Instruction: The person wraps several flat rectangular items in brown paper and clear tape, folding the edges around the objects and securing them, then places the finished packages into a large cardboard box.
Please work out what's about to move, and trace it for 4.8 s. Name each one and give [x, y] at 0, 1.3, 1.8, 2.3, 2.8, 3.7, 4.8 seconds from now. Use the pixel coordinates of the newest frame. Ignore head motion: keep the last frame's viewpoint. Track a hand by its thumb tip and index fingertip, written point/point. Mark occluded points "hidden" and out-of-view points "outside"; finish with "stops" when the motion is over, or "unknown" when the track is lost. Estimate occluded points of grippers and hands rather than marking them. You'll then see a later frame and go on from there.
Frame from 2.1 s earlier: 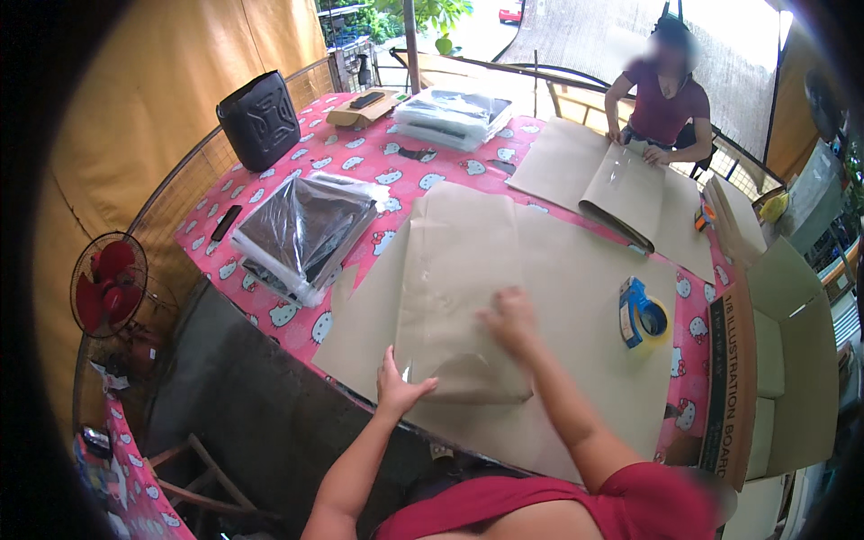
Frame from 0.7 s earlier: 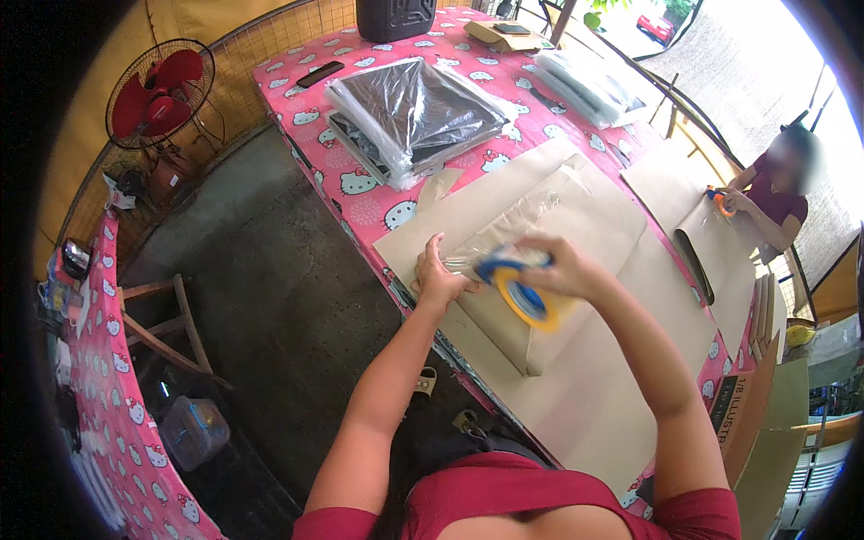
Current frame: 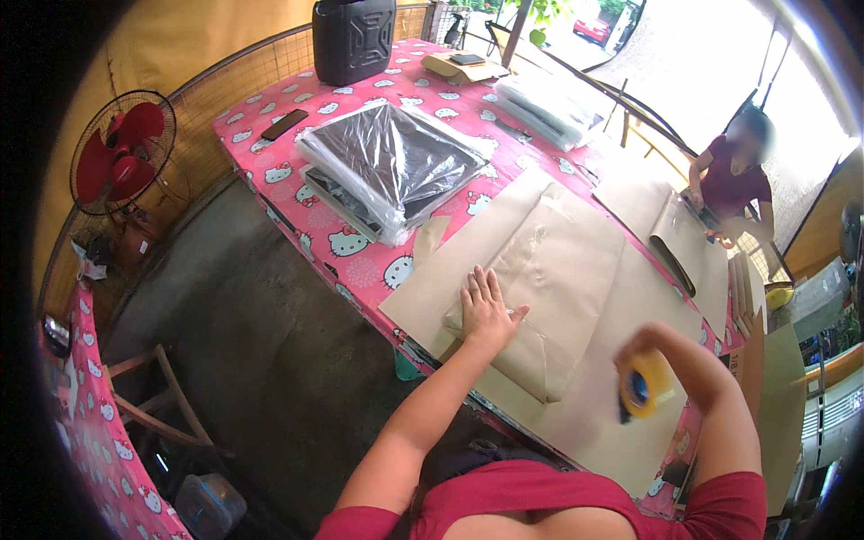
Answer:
brown paper-wrapped package: [547, 288] [548, 297] [565, 301] [560, 299] [565, 299] [574, 292] [566, 279]
blue tape dispenser with clear tape: [643, 385] [670, 392] stops
left hand: [524, 305]/[487, 270] [519, 272]/[511, 244] [549, 330]/[551, 291] [546, 334]/[552, 303] [509, 345]/[535, 312] [531, 323]/[527, 328] [534, 356]/[557, 318]
right hand: [631, 346]/[633, 333] [614, 343]/[613, 346] [603, 390]/[625, 366] [467, 421]/[482, 399] [621, 387]/[624, 378] [557, 323]/[560, 290] [587, 363]/[588, 320]

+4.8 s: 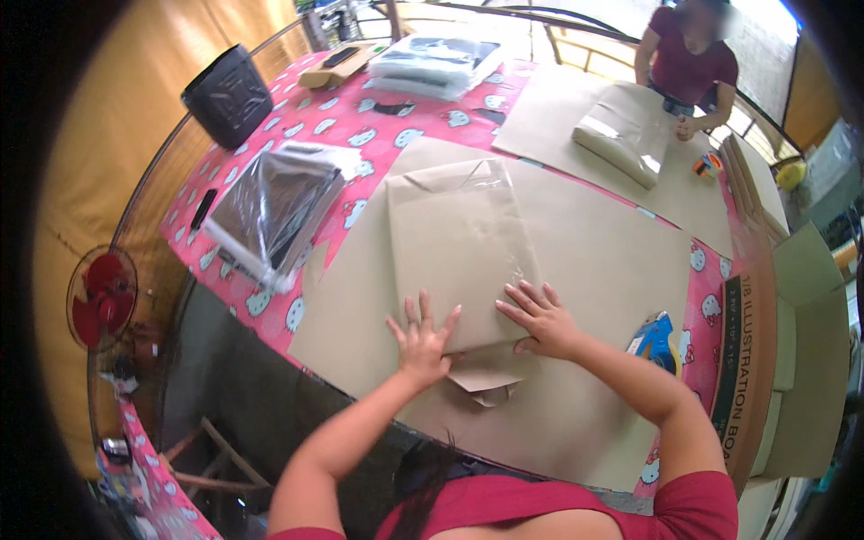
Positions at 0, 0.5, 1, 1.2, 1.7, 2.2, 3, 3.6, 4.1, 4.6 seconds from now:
brown paper-wrapped package: [462, 259] [464, 254] [461, 247] [455, 257] [432, 275] [431, 274] [440, 279] [423, 290] [437, 275] [405, 283]
blue tape dispenser with clear tape: [655, 343] [655, 343] [655, 343] [655, 343] [655, 343] [655, 343] [378, 328] [446, 314] [640, 294] [626, 306]
left hand: [452, 355]/[462, 308] [454, 346]/[465, 315] [467, 340]/[467, 309] [438, 353]/[438, 330] [399, 362]/[379, 335] [398, 351]/[348, 316] [398, 342]/[347, 321] [404, 335]/[375, 294] [414, 328]/[385, 291] [294, 336]/[313, 319]
right hand: [521, 348]/[501, 302] [545, 329]/[575, 293] [524, 333]/[521, 316] [509, 338]/[511, 330] [431, 353]/[455, 334] [447, 317]/[466, 294] [362, 328]/[354, 287] [423, 330]/[439, 300] [616, 320]/[630, 287] [436, 379]/[481, 342]

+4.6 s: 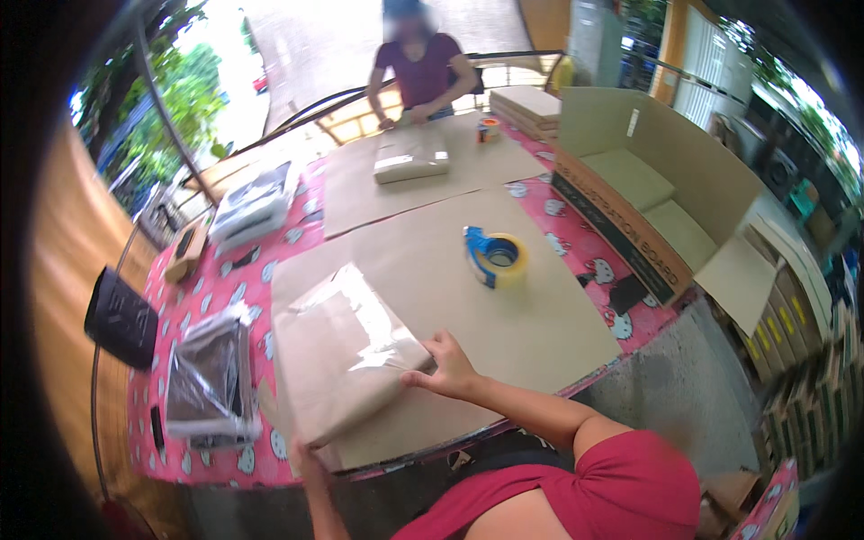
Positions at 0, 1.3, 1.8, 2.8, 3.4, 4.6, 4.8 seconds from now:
brown paper-wrapped package: [346, 351] [784, 167] [679, 240] hidden hidden hidden hidden
stack of black boards in plastic sleeves: [211, 381] [211, 381] [211, 381] [211, 381] [211, 381] [259, 381] [265, 410]
left hand: [295, 441]/[301, 426] [726, 108]/[719, 113] [663, 197]/[648, 186] [748, 337]/[739, 351] [540, 422]/[561, 423] [217, 427]/[237, 435] [238, 439]/[252, 444]
right hand: [404, 379]/[417, 340] [828, 174]/[841, 179] [731, 256]/[738, 244] [657, 150]/[649, 135] [283, 357]/[289, 353] [256, 337]/[271, 345] [268, 374]/[284, 381]

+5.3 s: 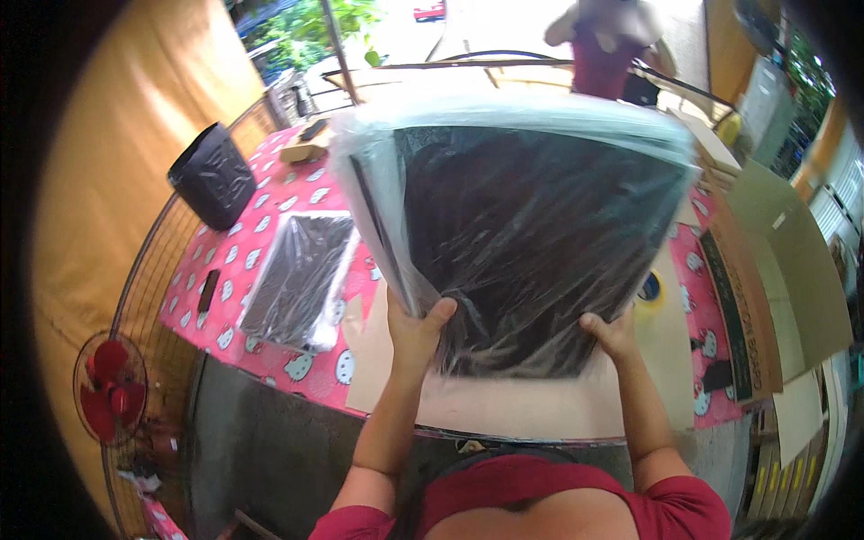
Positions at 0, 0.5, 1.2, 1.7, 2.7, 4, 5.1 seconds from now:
blue tape dispenser with clear tape: [649, 289] hidden hidden hidden hidden [637, 278] [719, 357]
stack of black boards in plastic sleeves: [520, 236] [555, 269] [560, 263] [581, 248] [564, 265] [545, 296] [545, 299]
left hand: [451, 297]/[413, 265] [501, 307]/[481, 275] [501, 299]/[483, 272] [450, 309]/[459, 305] [474, 278]/[464, 251] [502, 307]/[487, 312] [506, 307]/[478, 310]
right hand: [578, 318]/[594, 277] [600, 316]/[618, 282] [613, 347]/[631, 308] [637, 279]/[658, 247] [624, 295]/[647, 253] [610, 300]/[632, 288] [691, 352]/[711, 348]

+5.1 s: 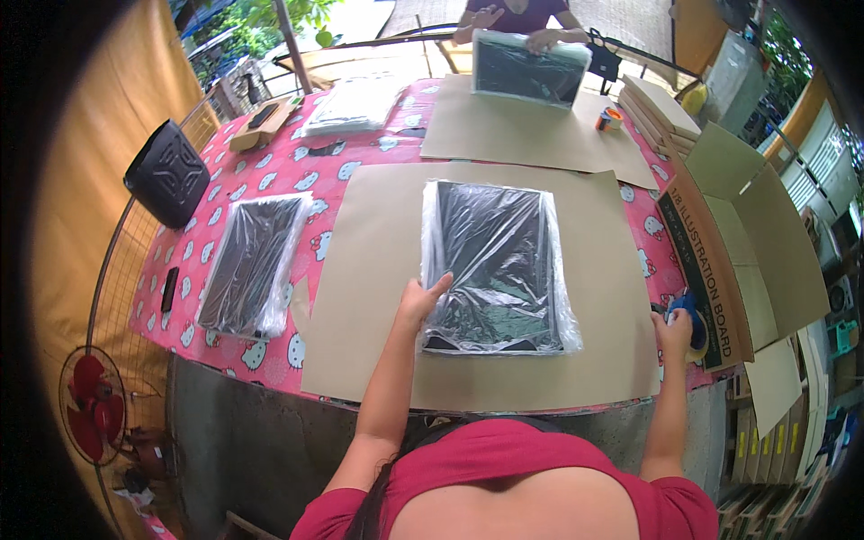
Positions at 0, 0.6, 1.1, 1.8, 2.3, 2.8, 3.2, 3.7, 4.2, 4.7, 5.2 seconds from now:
large brown wrapping paper sheet: [479, 283] [472, 284] [463, 284] [499, 277] [496, 284] [474, 284] [474, 276] [474, 280] [480, 282] [484, 279] [494, 280]
left hand: [452, 278]/[426, 283] [314, 370]/[303, 369] [307, 364]/[302, 368] [551, 396]/[561, 375] [428, 261]/[421, 250] [452, 305]/[418, 286] [464, 299]/[430, 269] [482, 310]/[468, 273] [425, 308]/[398, 305] [451, 298]/[415, 295] [480, 293]/[461, 259]
right hand: [656, 319]/[677, 314] [665, 311]/[671, 303] [668, 304]/[675, 304] [460, 343]/[463, 344] [555, 240]/[557, 238] [496, 243]/[497, 217] [474, 294]/[486, 282] [467, 303]/[476, 305] [480, 276]/[482, 282] [478, 293]/[487, 298] [475, 291]/[485, 296]

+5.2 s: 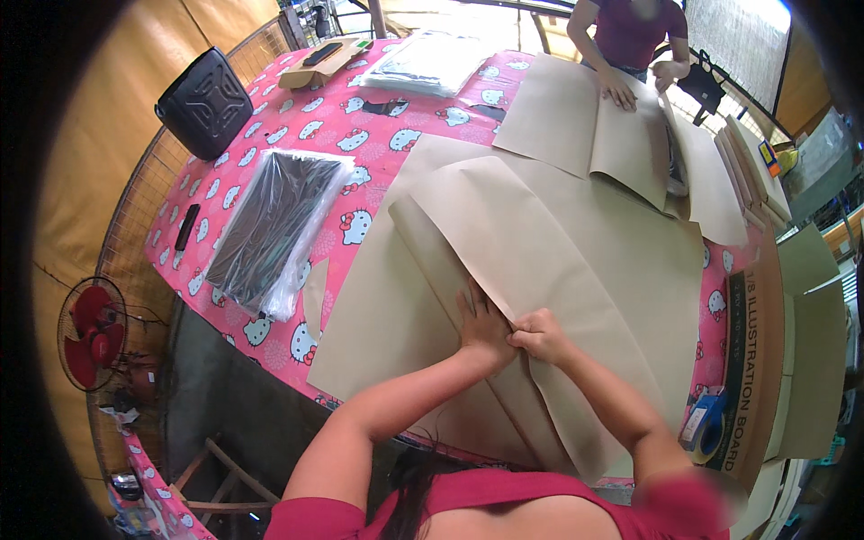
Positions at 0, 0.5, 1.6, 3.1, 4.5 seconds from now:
blue tape dispenser with clear tape: [703, 427] [703, 427] [532, 323] [575, 319] [660, 290]
left hand: [516, 331]/[506, 286] [470, 251]/[465, 230] [478, 254]/[477, 239] [563, 460]/[577, 414] [477, 363]/[459, 347]
right hand: [511, 335]/[520, 340] [504, 332]/[486, 313] [539, 330]/[556, 277] [572, 341]/[603, 292] [589, 296]/[593, 301]

